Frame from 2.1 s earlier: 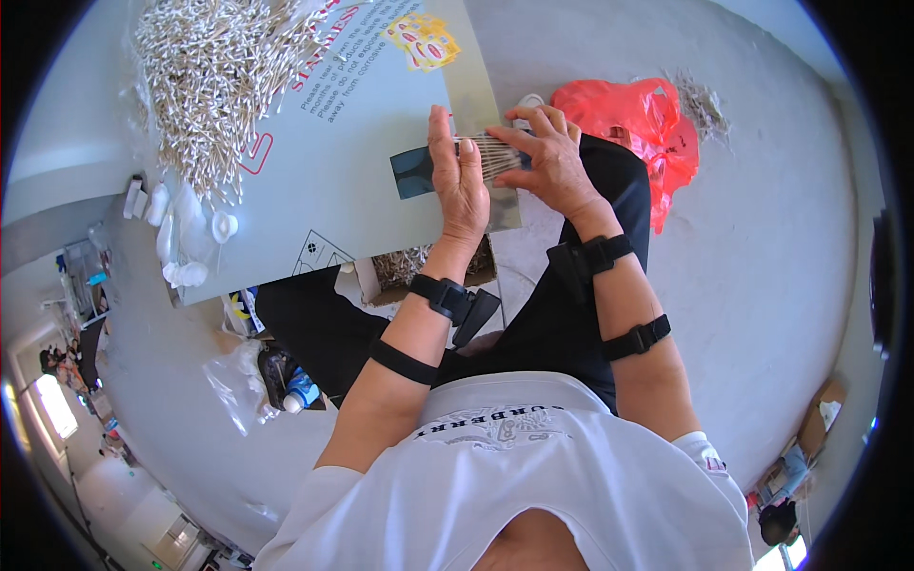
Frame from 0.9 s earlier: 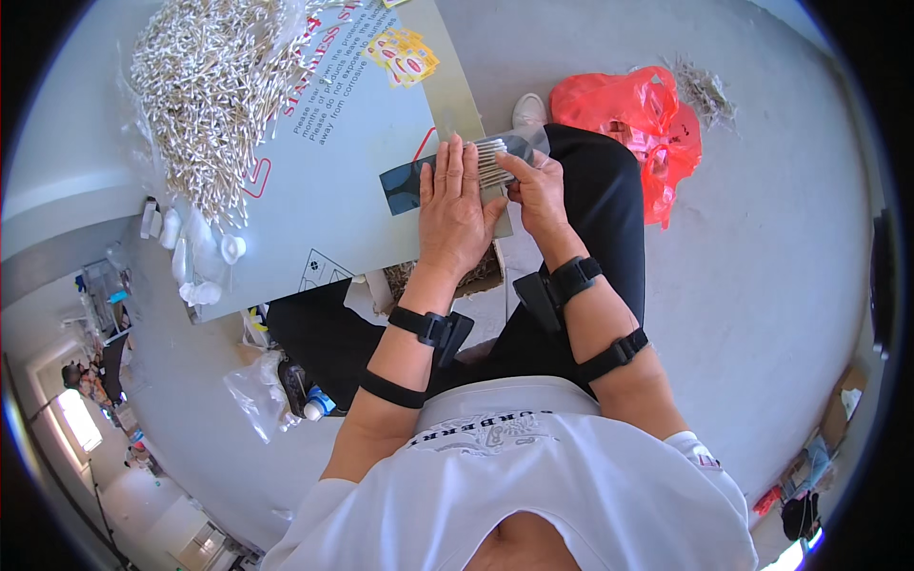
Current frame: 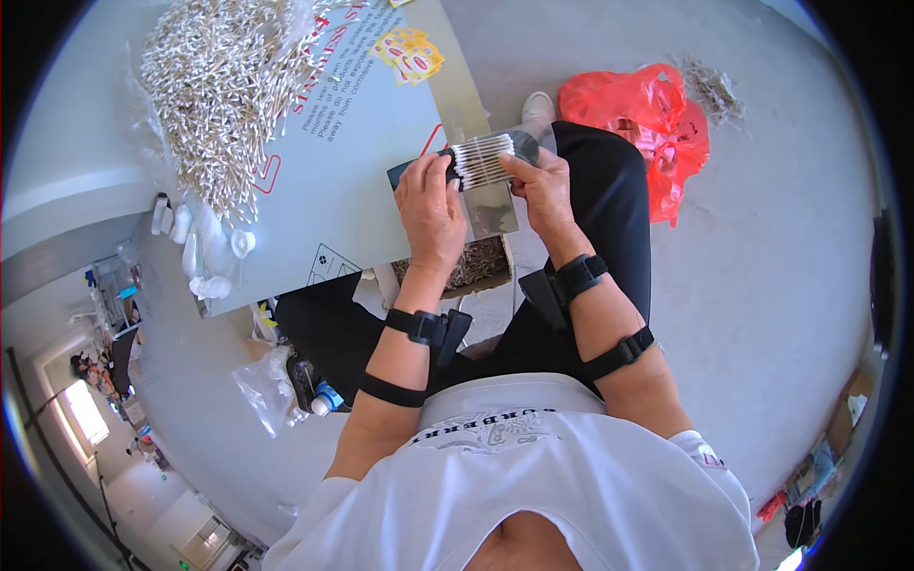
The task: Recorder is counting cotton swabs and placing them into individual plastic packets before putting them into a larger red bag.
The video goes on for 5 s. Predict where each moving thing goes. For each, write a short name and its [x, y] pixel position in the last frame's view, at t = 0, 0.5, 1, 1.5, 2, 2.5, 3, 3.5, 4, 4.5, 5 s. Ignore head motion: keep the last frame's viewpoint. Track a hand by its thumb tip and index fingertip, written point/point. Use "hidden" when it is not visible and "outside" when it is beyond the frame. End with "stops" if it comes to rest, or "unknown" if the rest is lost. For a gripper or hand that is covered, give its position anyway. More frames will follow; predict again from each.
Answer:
clear plastic packet: [533, 143] [533, 142] [528, 139] [521, 140] [526, 141] [529, 143] [534, 142] [528, 139] [526, 140] [525, 140] [511, 137]
yellow paper label: hidden hidden hidden hidden hidden hidden [414, 62] [434, 131] [467, 172] [483, 164] [473, 161]
left hand: [455, 186]/[445, 155] [486, 157]/[488, 148] [485, 156]/[488, 154] [477, 164]/[483, 157] [429, 136]/[418, 131] [487, 177]/[449, 133] [415, 76]/[399, 67] [419, 137]/[409, 137] [450, 174]/[444, 175] [462, 161]/[457, 158] [477, 185]/[434, 142]
right hand: [498, 158]/[504, 158] [508, 159]/[510, 161] [503, 157]/[500, 161] [499, 154]/[492, 159] [500, 136]/[496, 149] [502, 142]/[499, 151] [506, 139]/[500, 152] [501, 138]/[497, 147] [497, 141]/[494, 147] [501, 138]/[493, 149] [493, 135]/[485, 150]

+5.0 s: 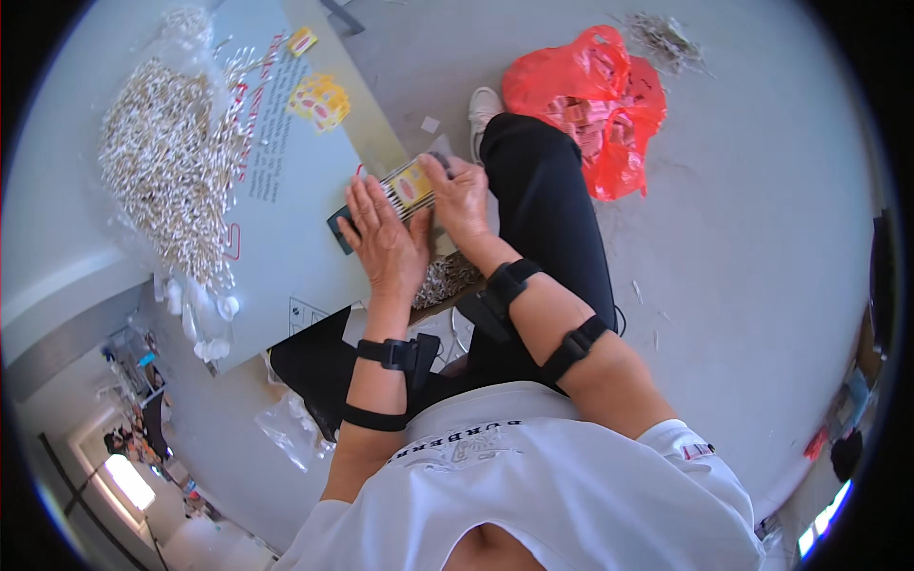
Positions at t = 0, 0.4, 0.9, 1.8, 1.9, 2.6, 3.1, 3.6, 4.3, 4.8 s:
bundle of cotton swabs: [407, 190] [406, 188] [407, 195] [402, 203] [402, 204] [401, 209] [400, 204] [400, 204] [399, 206] hidden
yellow paper label: [410, 187] [406, 186] [404, 196] [399, 203] [399, 204] [398, 208] [397, 203] [397, 204] [397, 205] hidden
large red plastic bag: [590, 106] [590, 106] [585, 105] [581, 123] [584, 121] [593, 116] [594, 119] [593, 117] [594, 125] [590, 134]
left hand: [421, 209]/[368, 178] [426, 215]/[377, 178] [434, 225]/[381, 182] unknown
right hand: [421, 157]/[420, 173] [419, 157]/[413, 174] [578, 134]/[578, 133] [557, 153]/[563, 148] [562, 157]/[571, 150] [577, 111]/[587, 103] [606, 137]/[603, 132] [602, 149]/[609, 140] [607, 138]/[609, 126] [618, 122]/[624, 111]

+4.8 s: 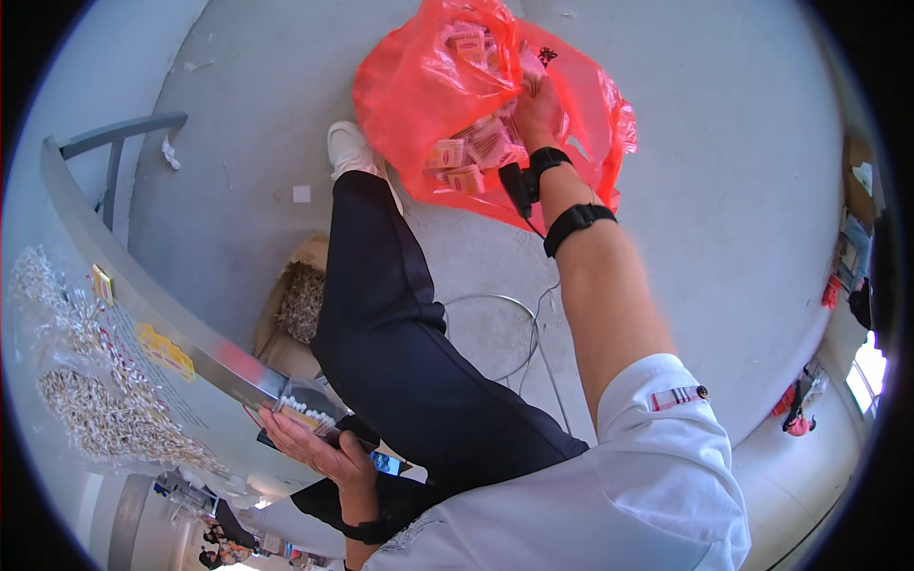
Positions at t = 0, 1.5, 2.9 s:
right hand: [522, 88]/[524, 70] [512, 136]/[527, 145] [465, 112]/[481, 111]

